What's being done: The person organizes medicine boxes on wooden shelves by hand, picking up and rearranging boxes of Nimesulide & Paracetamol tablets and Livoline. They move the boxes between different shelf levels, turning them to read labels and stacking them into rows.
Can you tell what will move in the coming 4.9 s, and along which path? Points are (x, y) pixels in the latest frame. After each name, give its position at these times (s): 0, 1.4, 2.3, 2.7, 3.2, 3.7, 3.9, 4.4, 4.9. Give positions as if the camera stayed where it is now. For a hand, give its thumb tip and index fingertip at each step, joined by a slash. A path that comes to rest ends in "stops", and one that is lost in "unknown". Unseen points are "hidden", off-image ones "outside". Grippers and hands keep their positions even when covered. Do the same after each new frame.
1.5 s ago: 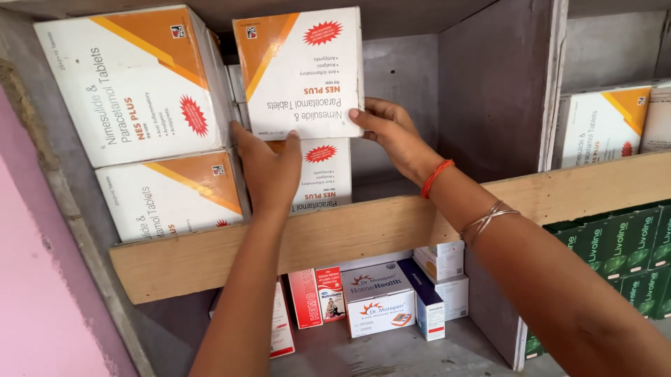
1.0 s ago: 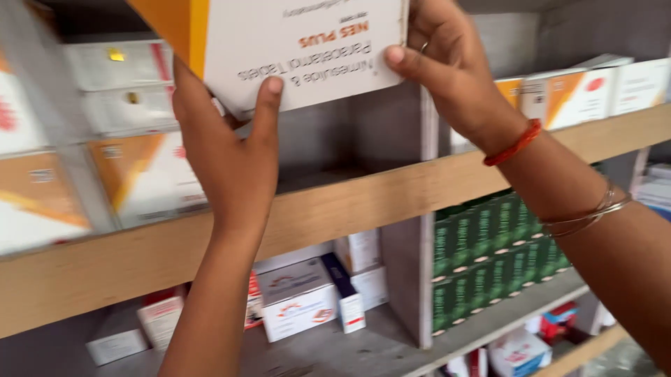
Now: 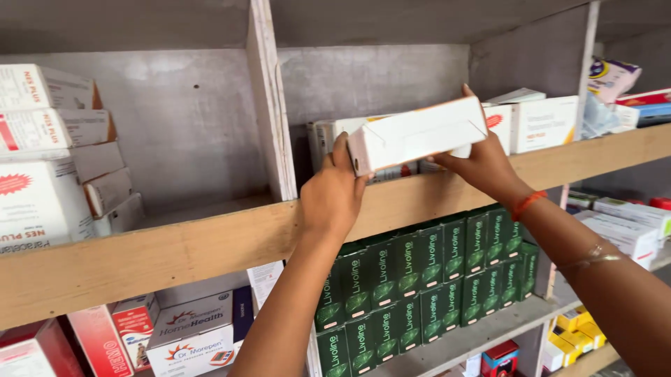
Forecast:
white and orange NES PLUS tablet box: (419, 134) hidden (401, 149) stops
white and orange NES PLUS tablet box: (38, 206) (38, 206) outside (110, 97) (387, 67) (347, 109) (331, 110) (318, 124) (306, 129)
left hand: (369, 173)/(337, 133) (47, 247)/(28, 210) outside outside (231, 123)/(169, 42) (349, 156)/(297, 106) (368, 187)/(307, 123) (328, 188)/(301, 125) (318, 189)/(292, 158)
right hand: (434, 160)/(438, 133) (119, 205)/(104, 164) outside/(7, 168) (110, 161)/(148, 114) (405, 86)/(438, 60) (362, 112)/(398, 93) (341, 111)/(392, 71) (311, 121)/(336, 69) (297, 113)/(298, 77)

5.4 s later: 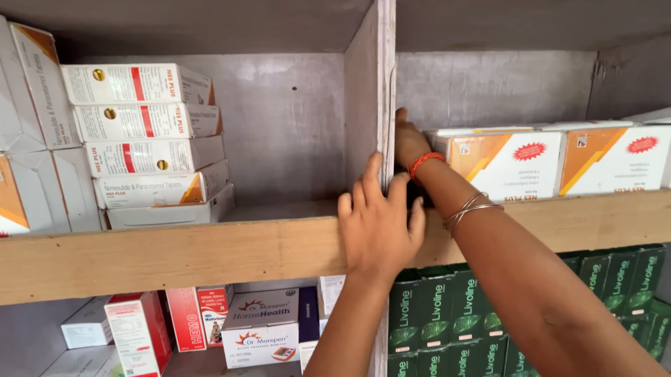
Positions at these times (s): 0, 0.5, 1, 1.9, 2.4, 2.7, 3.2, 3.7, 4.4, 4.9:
white and orange NES PLUS tablet box: (13, 89) (13, 89) (13, 89) (3, 83) outside (43, 79) (416, 76) (437, 143) (424, 150) (434, 147)
left hand: (416, 203)/(402, 178) (412, 217)/(391, 174) (30, 199)/outside outside (31, 186)/outside (43, 189)/(17, 150) (399, 181)/(299, 87) (416, 210)/(402, 146) (410, 221)/(397, 178) (423, 205)/(406, 148)
right hand: (390, 131)/(403, 111) (417, 127)/(416, 90) (157, 170)/(158, 143) outside/(33, 89) outside/(12, 93) outside/(51, 109) (427, 155)/(536, 47) (432, 191)/(457, 130) (429, 210)/(442, 150) (432, 209)/(473, 145)

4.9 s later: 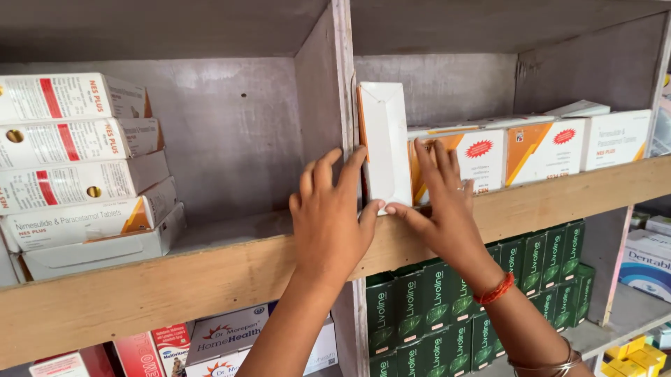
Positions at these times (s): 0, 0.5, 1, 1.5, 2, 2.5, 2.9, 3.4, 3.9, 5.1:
white and orange NES PLUS tablet box: outside outside outside outside outside outside outside (239, 268) outside (570, 78)
left hand: (380, 205)/(358, 150) (378, 213)/(359, 156) (260, 237)/(244, 188) outside outside outside outside (256, 248)/(227, 207) (649, 115)/(602, 41) (595, 207)/(600, 181)
right hand: (388, 208)/(421, 142) (398, 207)/(426, 150) (320, 223)/(361, 156) outside outside outside outside (367, 347)/(414, 286) outside (560, 88)/(543, 57)

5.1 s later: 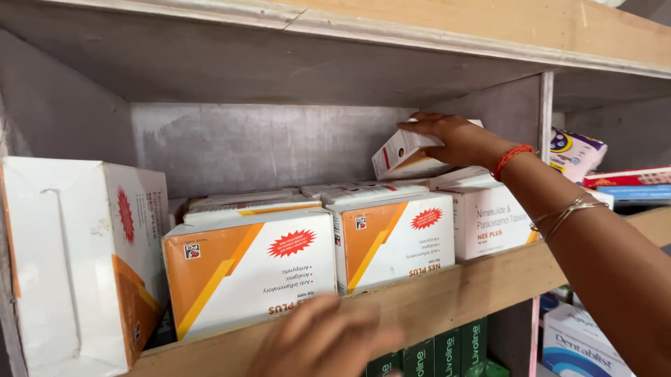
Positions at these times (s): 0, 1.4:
white and orange NES PLUS tablet box: (419, 150) (451, 160)
left hand: (392, 358)/(396, 317) (408, 169)/(409, 143)
right hand: (420, 158)/(400, 123) (447, 182)/(457, 175)

